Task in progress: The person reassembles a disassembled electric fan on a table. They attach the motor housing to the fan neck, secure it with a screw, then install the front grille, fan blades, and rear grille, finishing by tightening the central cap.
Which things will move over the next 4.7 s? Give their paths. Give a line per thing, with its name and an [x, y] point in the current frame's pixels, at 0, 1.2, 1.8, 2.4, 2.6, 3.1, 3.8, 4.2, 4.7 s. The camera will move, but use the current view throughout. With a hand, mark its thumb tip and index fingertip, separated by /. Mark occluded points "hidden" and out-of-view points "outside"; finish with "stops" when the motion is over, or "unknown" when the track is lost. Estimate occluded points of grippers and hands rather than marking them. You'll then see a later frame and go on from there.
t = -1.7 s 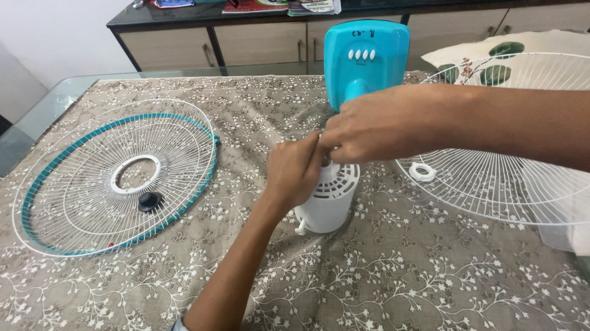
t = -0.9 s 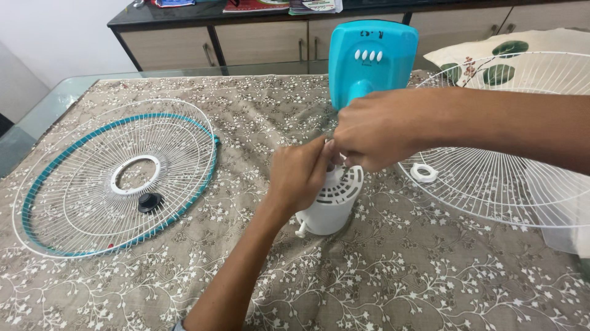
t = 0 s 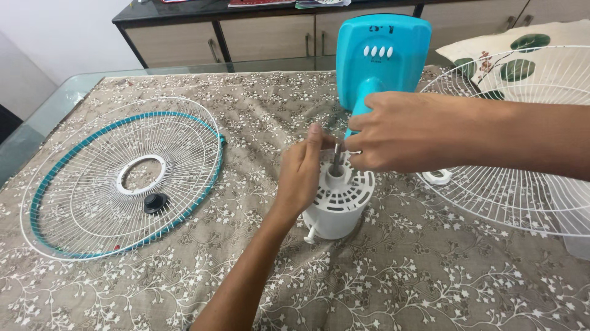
green-handled screwdriver: [351, 175] [355, 175] hidden hidden hidden hidden hidden [380, 161] hidden
left hand: [313, 126]/[337, 147] [312, 127]/[338, 149] [313, 126]/[336, 145] [312, 125]/[337, 147] [311, 126]/[336, 145] [310, 125]/[340, 147] [312, 124]/[340, 147] [263, 142]/[283, 146] [238, 197]/[236, 196]
right hand: [385, 160]/[370, 154] [396, 160]/[372, 153] [398, 161]/[369, 153] [397, 161]/[373, 151] [397, 159]/[374, 153] [383, 153]/[402, 150] [378, 170]/[386, 159] [393, 177]/[400, 167] [374, 202]/[376, 194]

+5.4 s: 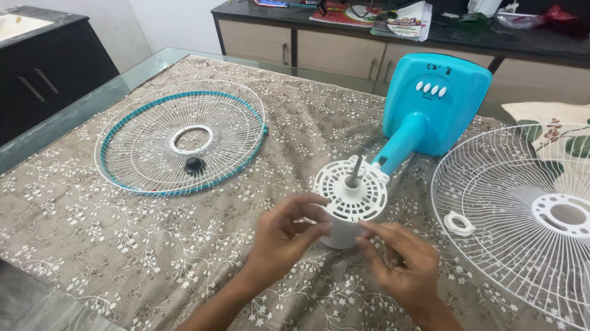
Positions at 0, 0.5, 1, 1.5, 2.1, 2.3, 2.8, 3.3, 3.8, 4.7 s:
teal fan body with white motor housing: [399, 145] [399, 145] [399, 146] [370, 131] [370, 130] [372, 130] [374, 131] [377, 131] [375, 132] [376, 137]
green-handled screwdriver: hidden hidden hidden hidden hidden [424, 183] [423, 191] [427, 197] [425, 180] hidden
small metal screw: hidden [367, 226] hidden hidden [415, 153] [411, 161] [412, 167] [415, 166] [405, 155] hidden
left hand: [325, 226]/[328, 203] [354, 229]/[352, 196] [338, 235]/[345, 174] [358, 242]/[344, 169] [360, 244]/[344, 171] [361, 244]/[347, 171] [367, 249]/[350, 178] [365, 248]/[351, 181] [367, 252]/[349, 181] [383, 261]/[364, 182]
right hand: [362, 241]/[362, 227] [378, 230]/[377, 219] [398, 175]/[385, 178] [403, 159]/[389, 168] [426, 146]/[409, 158] [423, 157]/[404, 166] [421, 164]/[402, 170] [428, 166]/[407, 168] [419, 151]/[399, 160] [423, 193]/[407, 203]

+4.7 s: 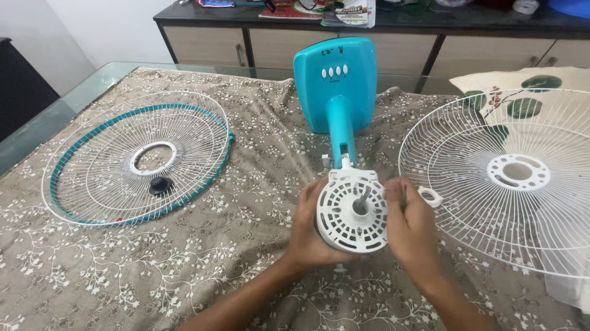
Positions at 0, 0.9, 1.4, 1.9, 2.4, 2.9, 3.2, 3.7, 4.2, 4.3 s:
teal fan body with white motor housing: [341, 129] [346, 138] [343, 136] [339, 134] [345, 134] [350, 136] [350, 145] [371, 127] [367, 124] [363, 122]
green-handled screwdriver: hidden [405, 200] [338, 208] hidden hidden hidden [366, 163] [385, 148] [366, 158] [361, 157]
left hand: [363, 254]/[335, 178] [373, 245]/[331, 165] [269, 231]/[279, 138] [272, 165]/[276, 152] [291, 154]/[288, 160] [290, 174]/[282, 158] [325, 241]/[277, 183] [314, 227]/[279, 163] [278, 217]/[248, 147] [275, 216]/[245, 148]
right hand: [391, 182]/[378, 192] [396, 189]/[373, 194] [330, 194]/[310, 194] [325, 176]/[313, 170] [322, 186]/[316, 182] [328, 189]/[324, 189] [358, 162]/[346, 165] [382, 133]/[369, 135] [371, 134]/[360, 140] [366, 137]/[356, 142]

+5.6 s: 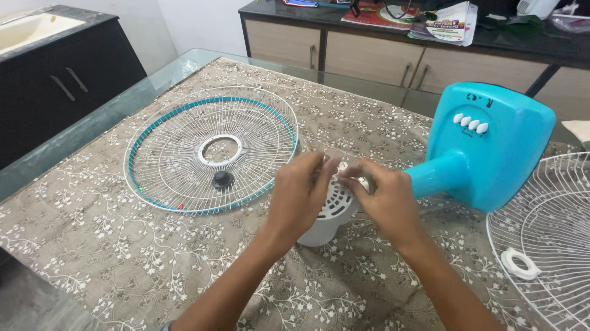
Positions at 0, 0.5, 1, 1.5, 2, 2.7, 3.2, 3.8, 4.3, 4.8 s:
teal fan body with white motor housing: [426, 178] [413, 162] [405, 154] [405, 156] [412, 158] [413, 158] [413, 158] [415, 160] [411, 159] [404, 160]
green-handled screwdriver: hidden [368, 185] [369, 183] [363, 185] [368, 185] [369, 182] [365, 182] [362, 185] [360, 186] [350, 193]
left hand: [337, 161]/[326, 171] [321, 172]/[320, 176] [314, 167]/[319, 174] [322, 172]/[326, 178] [325, 177]/[330, 186] [317, 179]/[319, 178] [347, 228]/[318, 177] [338, 214]/[322, 187] [337, 213]/[319, 181] [338, 214]/[320, 182]
right hand: [343, 181]/[346, 172] [346, 191]/[341, 179] [347, 192]/[342, 180] [343, 193]/[342, 178] [349, 194]/[344, 179] [342, 186]/[338, 175] [341, 187]/[337, 175] [342, 188]/[340, 171] [345, 190]/[332, 177] [335, 198]/[331, 180]

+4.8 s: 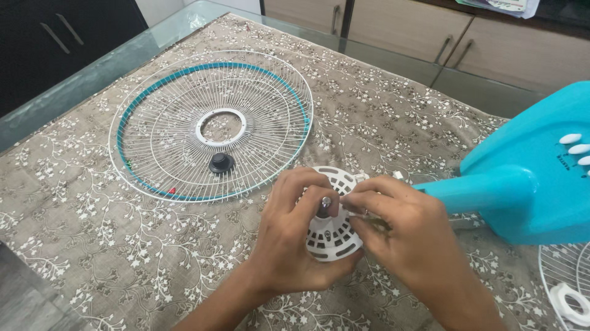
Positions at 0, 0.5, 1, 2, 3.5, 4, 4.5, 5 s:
teal fan body with white motor housing: [463, 191] [464, 194] [468, 194] [456, 201] [466, 225] [465, 230] [459, 235] [455, 222]
green-handled screwdriver: [374, 221] [382, 216] [387, 214] hidden hidden hidden hidden hidden
left hand: [354, 248]/[335, 205] [354, 248]/[332, 210] [362, 258]/[343, 222] [354, 245]/[335, 225] [343, 251]/[334, 236] [344, 248]/[334, 235] [335, 245]/[328, 233] [335, 244]/[331, 236]
right hand: [353, 224]/[349, 199] [353, 218]/[348, 199] [354, 211]/[348, 195] [321, 206]/[322, 191] [318, 213]/[323, 200] [318, 211]/[320, 196] [316, 212]/[317, 201] [325, 222]/[313, 201]

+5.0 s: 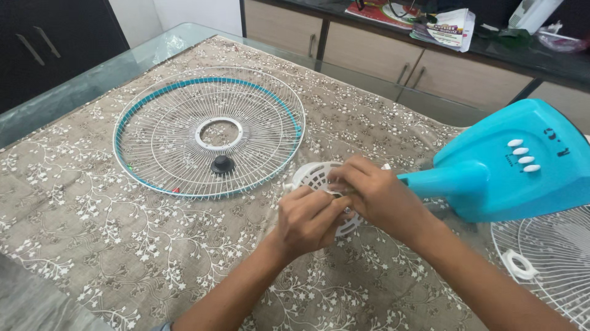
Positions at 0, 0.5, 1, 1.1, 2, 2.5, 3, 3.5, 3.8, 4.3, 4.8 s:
teal fan body with white motor housing: [435, 181] [440, 181] [441, 180] [442, 181] [451, 181] [462, 179] [462, 179] [467, 177] [461, 177] [460, 179] [460, 182]
green-handled screwdriver: hidden hidden hidden hidden hidden hidden [346, 167] [351, 166] [346, 168] [365, 178] [384, 188]
left hand: [350, 209]/[345, 205] [353, 211]/[348, 203] [360, 215]/[353, 207] [360, 217]/[353, 208] [364, 211]/[362, 203] [365, 208]/[366, 207] [363, 203]/[364, 202] [367, 203]/[365, 202] [363, 202]/[362, 203] [362, 202]/[360, 198] [370, 208]/[362, 203]
right hand: [342, 193]/[333, 176] [343, 187]/[341, 180] [342, 187]/[340, 178] [342, 189]/[340, 179] [344, 192]/[339, 179] [344, 186]/[341, 180] [339, 182]/[338, 170] [346, 180]/[344, 177] [342, 182]/[342, 176] [351, 188]/[330, 184] [357, 192]/[349, 183]

